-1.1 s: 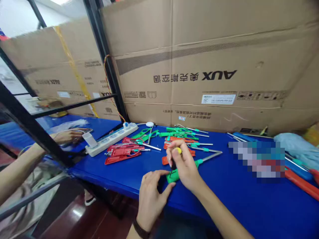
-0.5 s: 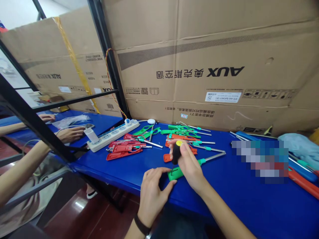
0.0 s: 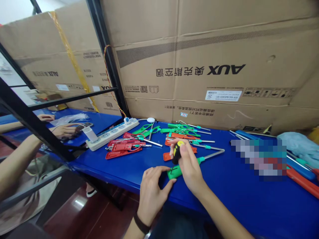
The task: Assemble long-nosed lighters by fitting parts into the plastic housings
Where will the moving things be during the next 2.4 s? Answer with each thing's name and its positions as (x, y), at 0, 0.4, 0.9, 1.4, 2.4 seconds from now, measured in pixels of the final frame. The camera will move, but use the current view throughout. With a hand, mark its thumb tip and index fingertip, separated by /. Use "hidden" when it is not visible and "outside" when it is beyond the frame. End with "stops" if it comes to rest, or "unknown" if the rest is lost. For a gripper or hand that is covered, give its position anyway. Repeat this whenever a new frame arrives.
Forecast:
green long-nosed lighter: (187, 167) (179, 171) (179, 171) (189, 165) (193, 181)
black and yellow screwdriver: (176, 153) (182, 155) (176, 158) (173, 157) (236, 137)
left hand: (172, 179)/(171, 171) (172, 179)/(171, 172) (172, 179)/(170, 172) (171, 179)/(169, 172) (170, 188)/(170, 173)
right hand: (182, 145)/(171, 146) (173, 151)/(185, 152) (176, 148)/(177, 150) (179, 147)/(165, 151) (232, 124)/(276, 127)

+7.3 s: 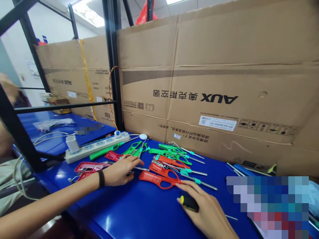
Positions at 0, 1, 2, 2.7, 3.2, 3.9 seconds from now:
black and yellow screwdriver: (194, 204) (200, 207) hidden (202, 197) (198, 196) (197, 198)
orange-red housing half: (163, 171) (180, 194) (176, 198) stops
orange-red housing half: (158, 179) (178, 207) (171, 205) stops
metal nozzle tube with teal collar and wires: (193, 179) (193, 179) (193, 179) (188, 174) (185, 173) (194, 188)
left hand: (130, 172)/(143, 168) (171, 211)/(172, 197) (160, 170)/(162, 163) (160, 171)/(161, 168) (166, 172)/(167, 169) (166, 180)/(168, 178)
right hand: (185, 199)/(176, 186) (191, 203)/(193, 209) unknown

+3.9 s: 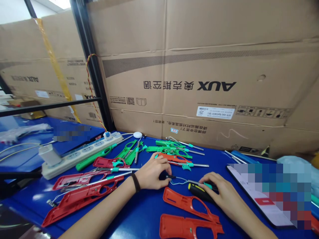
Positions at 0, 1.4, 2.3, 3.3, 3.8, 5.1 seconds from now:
black and yellow screwdriver: (202, 192) (207, 188) (210, 184) (200, 179) stops
metal nozzle tube with teal collar and wires: (200, 185) (206, 184) (211, 185) (226, 207) (223, 212) (222, 209)
left hand: (169, 179)/(171, 177) (174, 214)/(173, 194) (179, 196)/(176, 188) (176, 207)/(178, 197) (184, 214)/(186, 201) (183, 205)/(190, 196)
right hand: (201, 183)/(200, 185) (203, 189)/(199, 186) (205, 183)/(201, 185) (213, 203)/(216, 214) (211, 207)/(217, 219) (210, 205)/(214, 210)

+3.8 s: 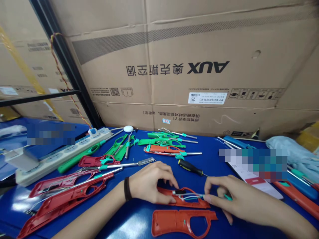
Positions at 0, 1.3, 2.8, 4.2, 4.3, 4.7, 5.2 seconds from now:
metal nozzle tube with teal collar and wires: (215, 197) (214, 194) (213, 198) (208, 198) stops
left hand: (176, 205)/(179, 191) (176, 195)/(183, 185) (177, 215)/(182, 193) (178, 200)/(185, 193) stops
right hand: (203, 195)/(210, 204) (203, 193)/(206, 196) (199, 200)/(202, 201) (196, 198)/(195, 199) (195, 199)/(194, 200) (193, 203)/(190, 199) (194, 205)/(189, 201)

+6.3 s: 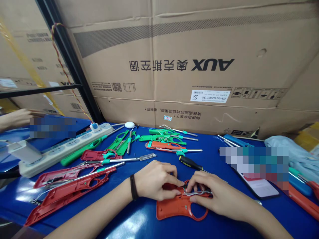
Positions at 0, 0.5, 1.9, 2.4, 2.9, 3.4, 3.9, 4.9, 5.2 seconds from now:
orange-red housing half: (179, 189) (180, 188) (182, 189) (184, 190) (185, 191) (184, 193) (178, 196) (179, 185) (179, 185)
metal nozzle tube with teal collar and wires: (207, 193) (207, 192) (210, 191) (211, 191) (214, 191) (216, 190) (212, 187) (205, 188) (205, 187)
left hand: (179, 194)/(186, 187) (178, 194)/(186, 188) (184, 201)/(185, 195) (187, 195)/(184, 194) (188, 187)/(184, 187) (186, 186)/(182, 187) (185, 185)/(184, 176) (183, 199)/(187, 181) (184, 199)/(188, 181)
right hand: (192, 197)/(189, 194) (192, 198)/(190, 195) (200, 193)/(198, 195) (205, 190)/(205, 188) (209, 194)/(208, 194) (215, 194)/(208, 188) (208, 189)/(202, 187) (209, 190)/(200, 195) (208, 187)/(198, 193)

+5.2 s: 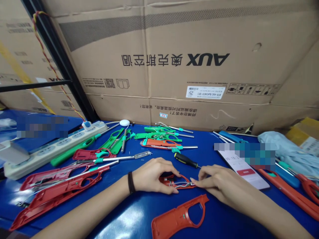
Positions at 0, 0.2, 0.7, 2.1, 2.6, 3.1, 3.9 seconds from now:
orange-red housing half: (174, 183) (174, 183) (174, 181) (174, 181) (173, 181) (165, 184) (164, 183)
left hand: (178, 197)/(182, 178) (179, 196)/(182, 178) (177, 195)/(182, 177) (176, 194)/(181, 177) (176, 194)/(180, 176) (163, 155)/(162, 154) (148, 153)/(145, 153)
right hand: (203, 184)/(192, 190) (201, 184)/(191, 189) (200, 182)/(190, 180) (207, 187)/(187, 182) (201, 190)/(187, 181) (171, 182)/(175, 181) (174, 185)/(177, 185)

